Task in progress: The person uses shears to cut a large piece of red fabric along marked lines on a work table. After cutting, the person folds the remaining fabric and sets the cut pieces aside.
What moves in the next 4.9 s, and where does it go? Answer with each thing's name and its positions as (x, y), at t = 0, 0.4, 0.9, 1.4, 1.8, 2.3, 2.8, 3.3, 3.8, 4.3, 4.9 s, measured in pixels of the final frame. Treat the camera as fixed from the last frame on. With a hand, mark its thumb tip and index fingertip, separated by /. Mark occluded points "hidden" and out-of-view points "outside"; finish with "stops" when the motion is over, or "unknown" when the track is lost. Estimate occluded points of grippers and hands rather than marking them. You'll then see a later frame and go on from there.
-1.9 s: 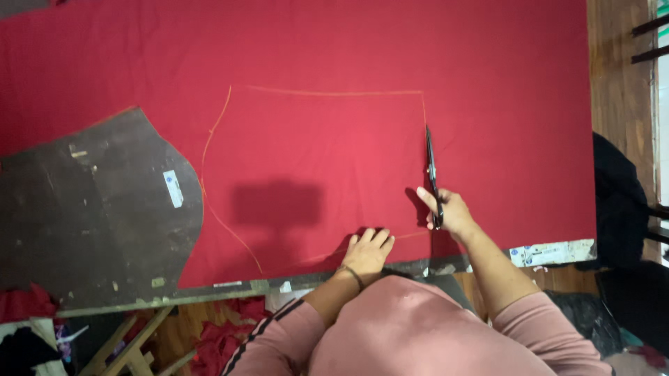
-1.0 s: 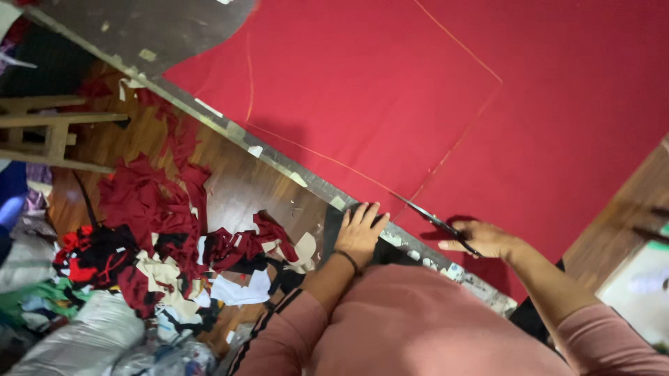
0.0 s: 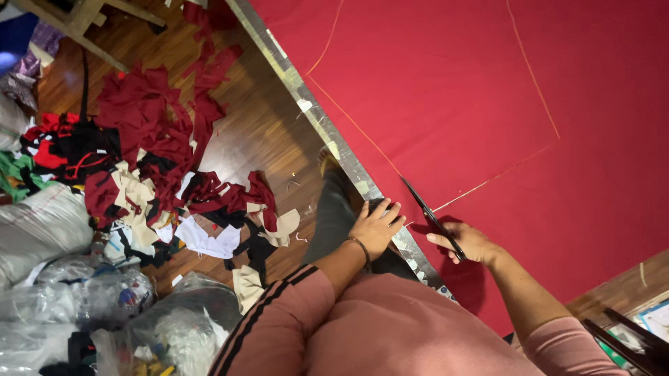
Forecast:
black tailor's shears: (433, 218) (423, 202) (407, 179) (397, 168) (384, 158) (365, 136) (350, 123) (344, 112) (326, 107) (289, 102) (283, 96)
left hand: (393, 242)/(404, 224) (391, 225)/(402, 203) (382, 213)/(390, 195) (380, 198)/(384, 186) (364, 191)/(367, 166) (358, 178)/(363, 160) (357, 175)/(363, 159) (357, 174)/(361, 162) (316, 136)/(314, 137) (261, 47)/(274, 47) (272, 80)/(296, 72)
right hand: (428, 244)/(441, 251) (417, 230)/(432, 237) (399, 206)/(417, 213) (392, 195)/(410, 201) (379, 183)/(398, 189) (362, 158)/(379, 167) (347, 145)/(363, 151) (338, 136)/(357, 142) (313, 124)/(331, 139) (265, 109)/(261, 128) (260, 94)/(255, 119)

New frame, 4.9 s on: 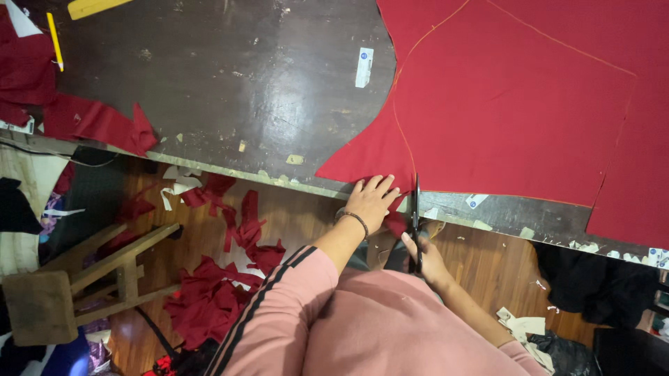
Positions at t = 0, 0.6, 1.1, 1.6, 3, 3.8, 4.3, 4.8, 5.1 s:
black tailor's shears: (415, 225) (421, 216) (428, 197) (424, 178) (392, 134) (385, 108) (385, 92) (382, 81) (400, 137)
triangular red fabric offcut: (374, 159) (374, 159) (374, 159) (374, 159) (374, 159) (374, 159) (333, 141) (311, 108) (310, 93)
left hand: (386, 218)/(398, 196) (386, 217)/(396, 196) (389, 218)/(397, 197) (391, 219)/(396, 197) (357, 210)/(369, 204) (336, 192)/(345, 193) (326, 182)/(334, 181) (293, 157)/(310, 142) (305, 135)/(311, 118)
right hand: (402, 240)/(406, 259) (409, 238)/(419, 253) (419, 218)/(429, 232) (416, 199)/(428, 213) (378, 146)/(382, 169) (368, 115)/(368, 140) (370, 95)/(366, 122) (372, 84)/(360, 113) (390, 149)/(384, 176)

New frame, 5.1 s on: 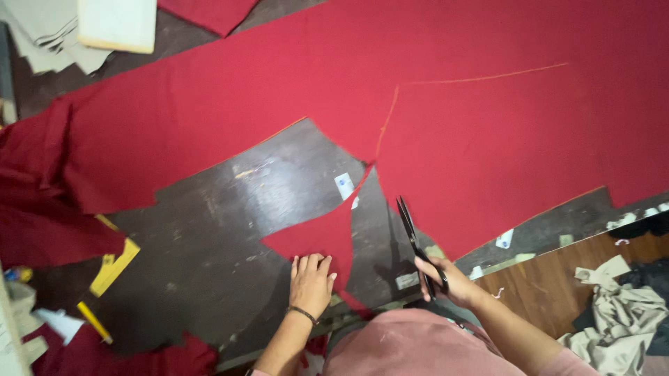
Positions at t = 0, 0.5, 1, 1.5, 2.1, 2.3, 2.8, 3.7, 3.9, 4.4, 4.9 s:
black tailor's shears: (417, 249) (589, 161) (596, 129) (595, 115) (596, 106) (616, 88) (615, 59) (601, 58) (591, 59) (581, 62) (557, 68)
triangular red fabric offcut: (317, 240) (340, 253) stops
left hand: (335, 282)/(331, 264) (498, 178)/(482, 155) (515, 147)/(496, 125) (516, 146)/(496, 124) (516, 147)/(496, 124) (519, 146)/(497, 126) (519, 147)/(498, 126) (523, 143)/(502, 122) stops
right hand: (416, 265)/(426, 290) (584, 174)/(583, 195) (595, 146)/(599, 163) (594, 132)/(599, 149) (595, 123)/(602, 137) (638, 104)/(616, 114) (644, 74)/(655, 63) (626, 72)/(637, 63) (616, 74)/(634, 56) (603, 77)/(622, 65) (581, 84)/(587, 77)

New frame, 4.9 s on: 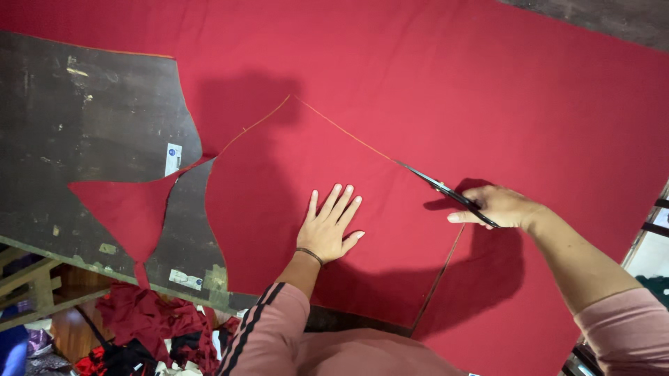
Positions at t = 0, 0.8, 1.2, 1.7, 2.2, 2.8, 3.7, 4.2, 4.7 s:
black tailor's shears: (451, 193) (417, 178) (400, 172) (384, 162) (366, 151) (344, 136) (332, 62) (321, 62) (311, 74)
left hand: (361, 238)/(361, 204) (362, 239)/(361, 204) (361, 239)/(361, 204) (360, 239)/(360, 204) (359, 237)/(358, 203) (357, 236)/(355, 202) (317, 155)/(304, 123) stops
right hand: (450, 226)/(469, 224) (417, 210)/(436, 211) (396, 200)/(419, 204) (382, 192)/(403, 194) (362, 181)/(384, 184) (343, 165)/(364, 168) (358, 87)/(373, 60) (345, 76)/(355, 60) (332, 93)/(347, 74)

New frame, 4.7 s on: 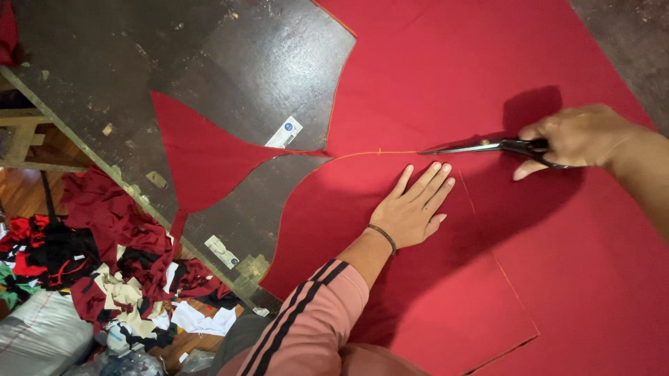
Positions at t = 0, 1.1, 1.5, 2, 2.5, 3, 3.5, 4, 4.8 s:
black tailor's shears: (498, 146) (453, 154) (438, 151) (414, 151) (402, 147) (395, 146) (496, 292) (426, 329) (424, 289)
red fabric sleeve panel: (408, 266) (408, 266) (408, 266) (408, 266) (408, 266) (408, 266) (397, 265) (414, 278) (423, 305)
left hand: (445, 219)/(453, 185) (443, 218)/(453, 184) (443, 219)/(452, 183) (441, 217)/(451, 184) (442, 216)/(452, 182) (444, 216)/(453, 183) (372, 169)/(375, 157) (376, 176)/(379, 174) (395, 228)/(399, 219)
right hand: (515, 185)/(533, 171) (466, 191)/(493, 178) (454, 188)/(479, 171) (436, 181)/(444, 164) (437, 163)/(439, 159) (422, 175)/(430, 168) (478, 331)/(510, 349) (395, 358)/outside (412, 347)/(424, 344)

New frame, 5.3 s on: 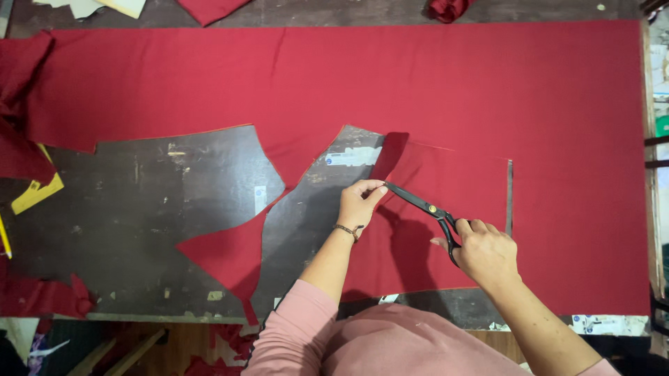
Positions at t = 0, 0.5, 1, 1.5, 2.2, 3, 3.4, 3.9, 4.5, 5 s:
black tailor's shears: (433, 211) (460, 225) (465, 230) (467, 227) (467, 230) (473, 232) (549, 254) (543, 275) stops
red fabric sleeve panel: (429, 225) (435, 223) (440, 225) (441, 225) (441, 226) (437, 225) (402, 218) (402, 223) (391, 214) (382, 245)
left hand: (387, 196)/(385, 189) (406, 204)/(405, 196) (408, 203)/(405, 193) (412, 205)/(395, 187) (414, 208)/(394, 192) (387, 196)/(372, 184) (320, 212)/(304, 208) (304, 224)/(282, 206) (251, 253)/(241, 238) (307, 281)/(298, 270)
right hand: (463, 251)/(465, 241) (483, 269)/(487, 257) (482, 274)/(486, 263) (487, 273)/(487, 261) (485, 275)/(490, 265) (473, 276)/(479, 264) (513, 271)/(533, 291) (491, 221)/(489, 206) (515, 225)/(523, 230) (467, 276)/(460, 261)

